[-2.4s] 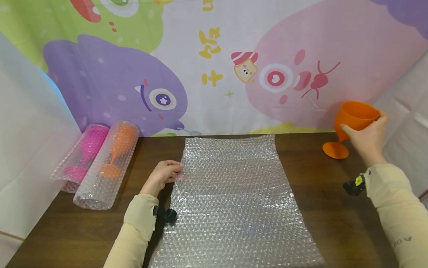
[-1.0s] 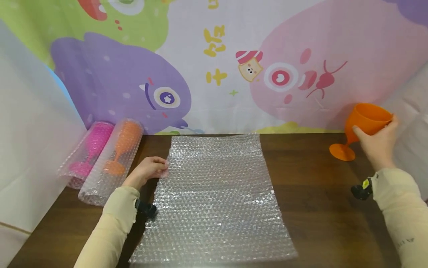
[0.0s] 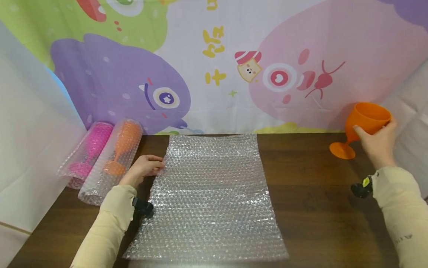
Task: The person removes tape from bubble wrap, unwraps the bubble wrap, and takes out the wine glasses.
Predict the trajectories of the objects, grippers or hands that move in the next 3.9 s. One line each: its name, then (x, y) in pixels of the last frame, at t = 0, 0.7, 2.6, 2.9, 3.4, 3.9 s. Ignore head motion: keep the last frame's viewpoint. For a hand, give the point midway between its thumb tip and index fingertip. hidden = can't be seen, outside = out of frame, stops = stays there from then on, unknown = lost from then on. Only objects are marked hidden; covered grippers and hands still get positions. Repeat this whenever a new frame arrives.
orange plastic wine glass: (123, 147) (123, 147) (132, 146) (133, 146) (130, 144) (127, 140)
clear bubble wrap sheet: (112, 162) (112, 162) (124, 161) (126, 161) (124, 160) (122, 157)
left hand: (164, 160) (141, 139) (122, 154) (128, 157) (123, 153) (119, 151)
right hand: (362, 120) (370, 121) (275, 140) (260, 146) (251, 153) (245, 161)

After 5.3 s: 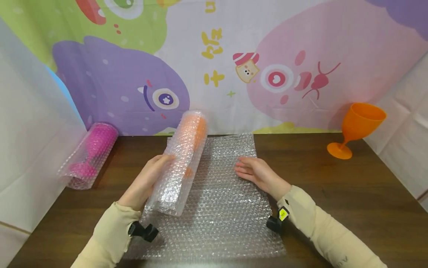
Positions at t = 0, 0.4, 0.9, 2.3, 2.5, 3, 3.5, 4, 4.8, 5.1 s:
orange plastic wine glass: (190, 143) (206, 146) (221, 147) (240, 156) (236, 160) (233, 165) stops
clear bubble wrap sheet: (181, 163) (196, 166) (213, 167) (243, 182) (238, 186) (235, 191) stops
left hand: (174, 156) (191, 160) (207, 160) (226, 169) (222, 165) (221, 171) (220, 168) (223, 148) (224, 152) (223, 153)
right hand: (237, 157) (231, 152) (229, 145) (240, 157) (236, 159) (236, 162) (236, 152) (234, 153) stops

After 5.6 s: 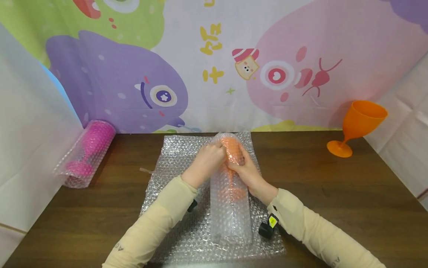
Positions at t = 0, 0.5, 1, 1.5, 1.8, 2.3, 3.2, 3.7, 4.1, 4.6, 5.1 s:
clear bubble wrap sheet: (231, 189) (230, 189) (230, 190) (230, 190) (230, 190) (229, 190) (230, 192) (228, 192) (225, 192) (222, 192) (221, 193)
left hand: (221, 152) (219, 152) (219, 148) (215, 131) (217, 130) (216, 134) (216, 137) (207, 138) (203, 139) (198, 141) (200, 145)
right hand: (231, 152) (229, 152) (231, 151) (230, 152) (230, 152) (230, 143) (219, 138) (222, 140) stops

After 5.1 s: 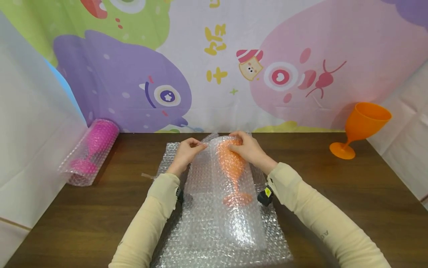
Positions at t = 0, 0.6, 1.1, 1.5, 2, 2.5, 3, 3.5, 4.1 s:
left hand: (203, 145) (197, 146) (194, 147) (191, 148) stops
right hand: (226, 140) (225, 140) (225, 139) (225, 139) (228, 139) (231, 138) (233, 138) (240, 138) (238, 138)

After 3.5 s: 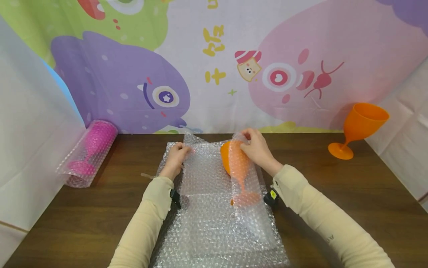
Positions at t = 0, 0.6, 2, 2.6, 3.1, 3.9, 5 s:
clear bubble wrap sheet: (225, 194) (227, 194) (232, 194) (235, 194) (235, 193) (235, 194) (239, 194)
right hand: (238, 139) (237, 138) (252, 144) (257, 142) (261, 140) (265, 142) (268, 141)

